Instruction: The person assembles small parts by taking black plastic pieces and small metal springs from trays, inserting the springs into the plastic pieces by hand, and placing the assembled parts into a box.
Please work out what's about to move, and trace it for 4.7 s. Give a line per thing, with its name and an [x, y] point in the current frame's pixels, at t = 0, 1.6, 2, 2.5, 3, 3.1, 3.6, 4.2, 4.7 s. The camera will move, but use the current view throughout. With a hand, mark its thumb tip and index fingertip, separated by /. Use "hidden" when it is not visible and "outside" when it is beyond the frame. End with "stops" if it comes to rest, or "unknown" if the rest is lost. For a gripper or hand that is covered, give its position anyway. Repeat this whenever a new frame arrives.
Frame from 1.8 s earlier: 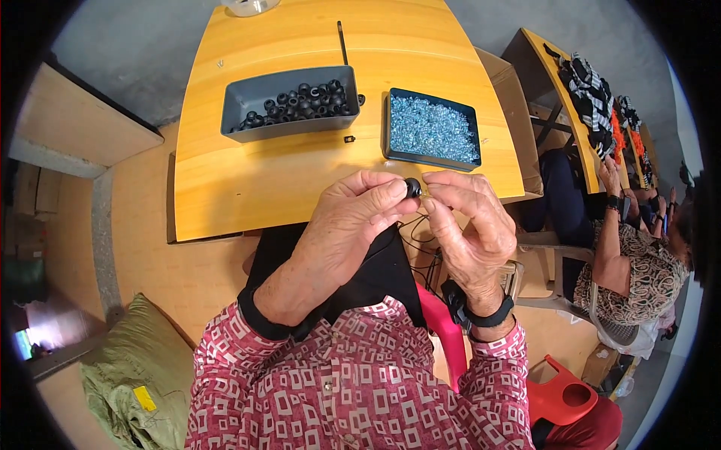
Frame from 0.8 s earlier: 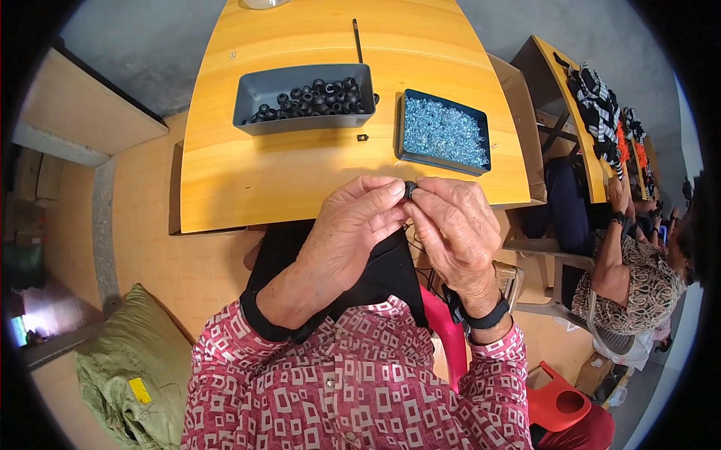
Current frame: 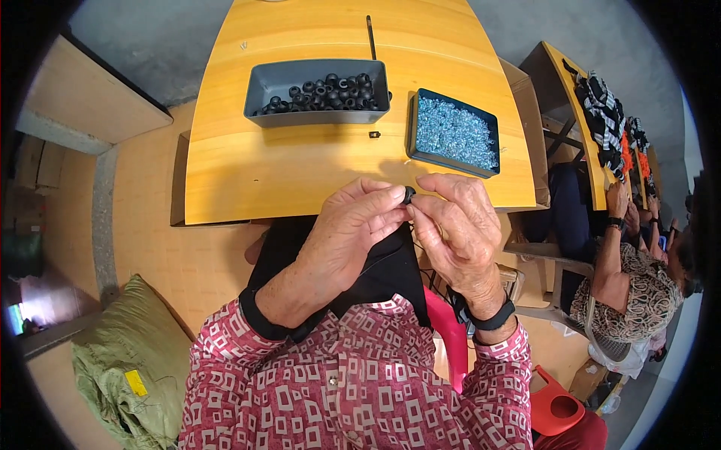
round black plastic cord-lock body: [408, 195] [370, 191] [394, 205] [397, 205] [394, 206] [393, 206] [393, 205] [391, 212] [395, 217]
small metal spring: [411, 196] [373, 192] [397, 205] [402, 205] hidden hidden hidden hidden hidden
small black plastic plunger: [374, 135] [399, 164] [411, 195] [409, 202] [395, 206] [393, 206] [394, 205] hidden hidden
left hand: [390, 191]/[394, 190] [357, 193]/[374, 180] [380, 209]/[393, 194] [384, 209]/[395, 193] [385, 212]/[393, 196] [384, 212]/[392, 197] [380, 205]/[389, 195] [385, 207]/[394, 204] [386, 206]/[398, 206]
right hand: [421, 211]/[424, 200] [404, 172]/[405, 155] [422, 201]/[422, 183] [421, 213]/[425, 201] [414, 214]/[412, 202] [411, 216]/[406, 200] [397, 218]/[402, 189] [393, 222]/[395, 197] [392, 226]/[399, 195]

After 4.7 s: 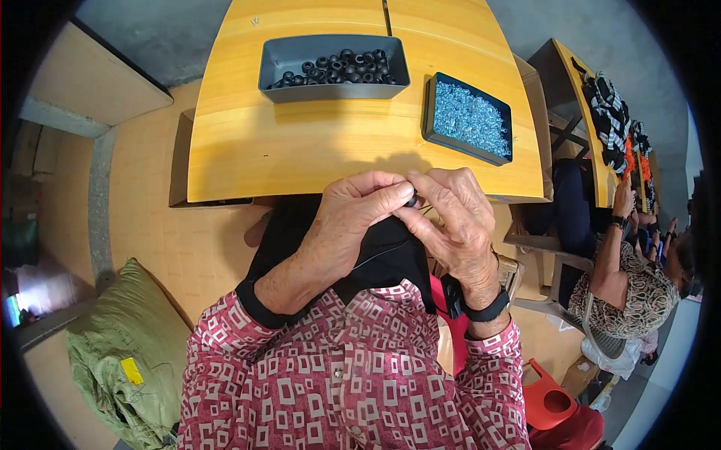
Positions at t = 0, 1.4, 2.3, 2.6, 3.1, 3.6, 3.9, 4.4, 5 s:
round black plastic cord-lock body: [411, 199] [446, 209] [172, 142] hidden hidden hidden hidden hidden hidden
round black plastic cord-lock body: hidden hidden hidden hidden hidden hidden [322, 73] [360, 138] [400, 159]
left hand: [403, 188]/[413, 188] [410, 194]/[421, 174] [164, 145]/[175, 136] [177, 154]/[180, 151] [179, 149]/[180, 140] [198, 140]/[201, 125] [243, 131]/[248, 115] [345, 136]/[351, 123] [390, 167]/[387, 144]
right hand: [407, 208]/[417, 177] [431, 217]/[452, 199] [426, 132]/[426, 107] [382, 68]/[381, 57] [350, 81]/[348, 70] [338, 83]/[317, 75] [336, 85]/[328, 75] [373, 151]/[363, 128] [411, 176]/[411, 148]

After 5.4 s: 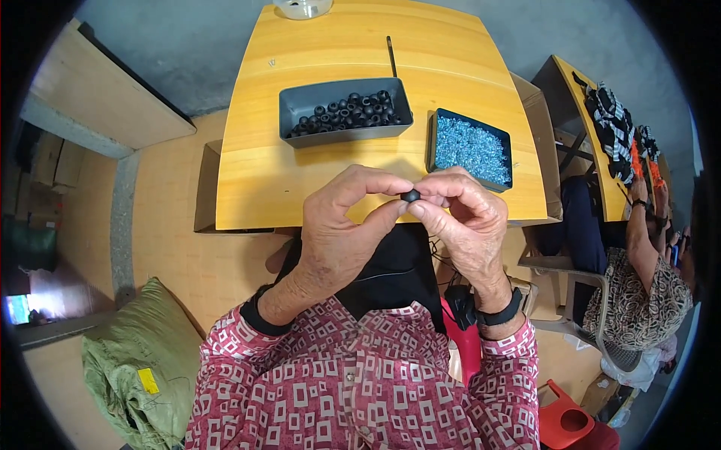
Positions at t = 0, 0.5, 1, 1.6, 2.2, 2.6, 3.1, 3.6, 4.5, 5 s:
round black plastic cord-lock body: [410, 196] [408, 194] [408, 207] [408, 211] [408, 212] [398, 212] [400, 211] [401, 207] [443, 191] [451, 201]
small metal spring: hidden hidden hidden hidden hidden hidden [460, 136] [470, 137] [471, 181] [458, 202]
left hand: [398, 202]/[401, 187] [397, 195]/[404, 185] [394, 203]/[405, 204] [393, 205]/[400, 197] [392, 210]/[404, 205] [389, 213]/[395, 202] [392, 212]/[397, 202] [393, 207]/[400, 199] [430, 192]/[439, 182] [435, 203]/[443, 191]
right hand: [412, 214]/[416, 190] [415, 207]/[420, 186] [414, 219]/[422, 199] [413, 223]/[415, 199] [411, 226]/[416, 204] [475, 163]/[475, 147] [467, 144]/[463, 134] [475, 133]/[470, 124] [475, 189]/[480, 176] [465, 211]/[470, 194]

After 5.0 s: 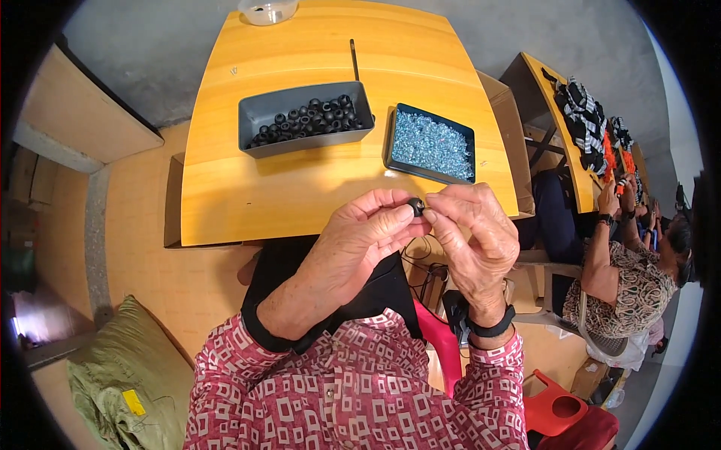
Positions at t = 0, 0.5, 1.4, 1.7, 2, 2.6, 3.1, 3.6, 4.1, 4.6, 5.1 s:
round black plastic cord-lock body: [416, 207] [409, 206] [366, 206] [359, 200] [352, 197] [348, 195] [346, 193] [328, 185] [356, 201] stops
small metal spring: [424, 208] [412, 207] [370, 207] [362, 200] [355, 197] [350, 195] [348, 193] [331, 186] hidden hidden hidden
small black plastic plunger: hidden hidden hidden hidden hidden hidden hidden [326, 140] [369, 196] [366, 199] [363, 202]
left hand: [399, 210]/[407, 197] [394, 209]/[404, 199] [357, 211]/[366, 198] [347, 203]/[356, 191] [339, 200]/[351, 191] [335, 197]/[347, 188] [332, 197]/[344, 188] [315, 192]/[326, 178] [347, 209]/[352, 190] [352, 213]/[354, 196] [353, 213]/[355, 197]
right hand: [431, 216]/[435, 200] [426, 228]/[429, 204] [398, 102]/[393, 90] [354, 104]/[348, 97] [352, 106]/[344, 100] [310, 122]/[303, 120] [315, 125]/[307, 118] [334, 152]/[332, 138] [377, 208]/[372, 186] [376, 209]/[371, 191] [378, 212]/[364, 190]

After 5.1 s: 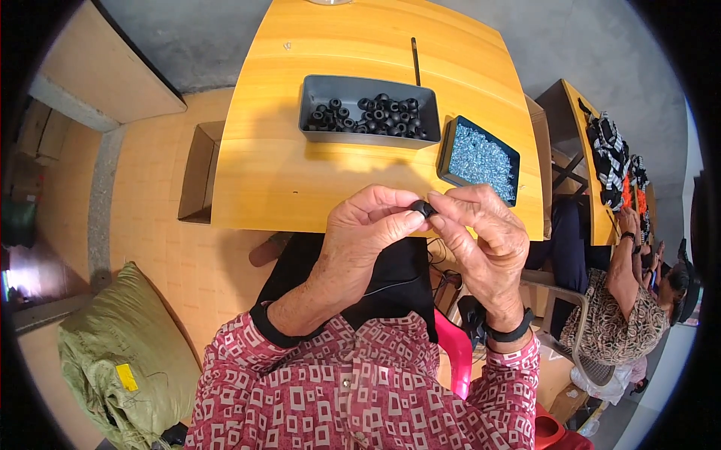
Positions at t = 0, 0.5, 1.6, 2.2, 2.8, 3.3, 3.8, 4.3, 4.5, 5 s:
round black plastic cord-lock body: [420, 209] [419, 211] [423, 226] [430, 233] [430, 232] [436, 236] [440, 245] stops
small black plastic plunger: [429, 209] [426, 211] hidden hidden [433, 225] [441, 235] [445, 242] stops
left hand: [413, 217]/[415, 201] [411, 219]/[414, 205] [414, 219]/[422, 212] [424, 233]/[431, 225] [424, 229]/[431, 223] [426, 233]/[432, 225] [432, 241]/[436, 222] stops
right hand: [441, 221]/[435, 199] [435, 228]/[435, 199] [428, 239]/[432, 211] [439, 249]/[443, 223] [428, 251]/[441, 215] [433, 254]/[449, 227] [438, 256]/[455, 236] [441, 255]/[456, 233] [447, 257]/[455, 237] [445, 258]/[457, 240]

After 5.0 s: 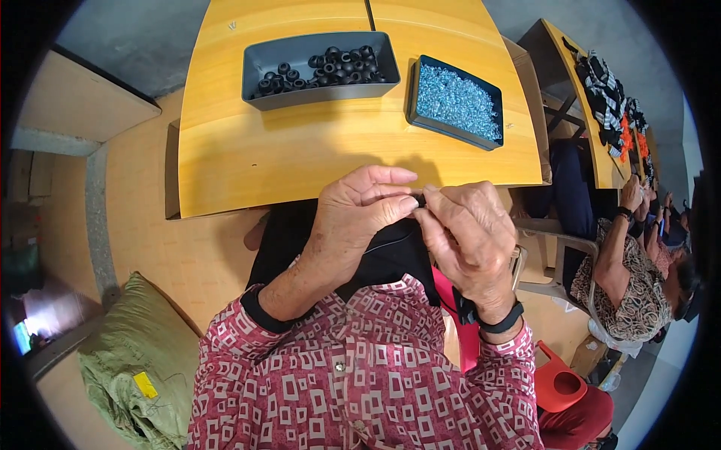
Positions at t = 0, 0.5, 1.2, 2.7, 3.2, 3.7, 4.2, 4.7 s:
round black plastic cord-lock body: [418, 200] [419, 203] [422, 203] [421, 206] [424, 206] [424, 219] [424, 225] [429, 226]
small black plastic plunger: [423, 197] [423, 197] [428, 198] hidden hidden hidden [430, 221] [440, 222]
left hand: [409, 201]/[409, 176] [410, 198]/[407, 174] [412, 202]/[419, 191] [414, 208]/[420, 196] [414, 204]/[420, 192] [412, 219]/[418, 183] [417, 227]/[421, 179] [422, 231]/[425, 177]
right hand: [424, 215]/[433, 192] [417, 217]/[430, 191] [424, 214]/[441, 189] [414, 216]/[430, 194] [422, 214]/[438, 184] [429, 223]/[438, 202] [438, 227]/[438, 206] [449, 230]/[445, 218]

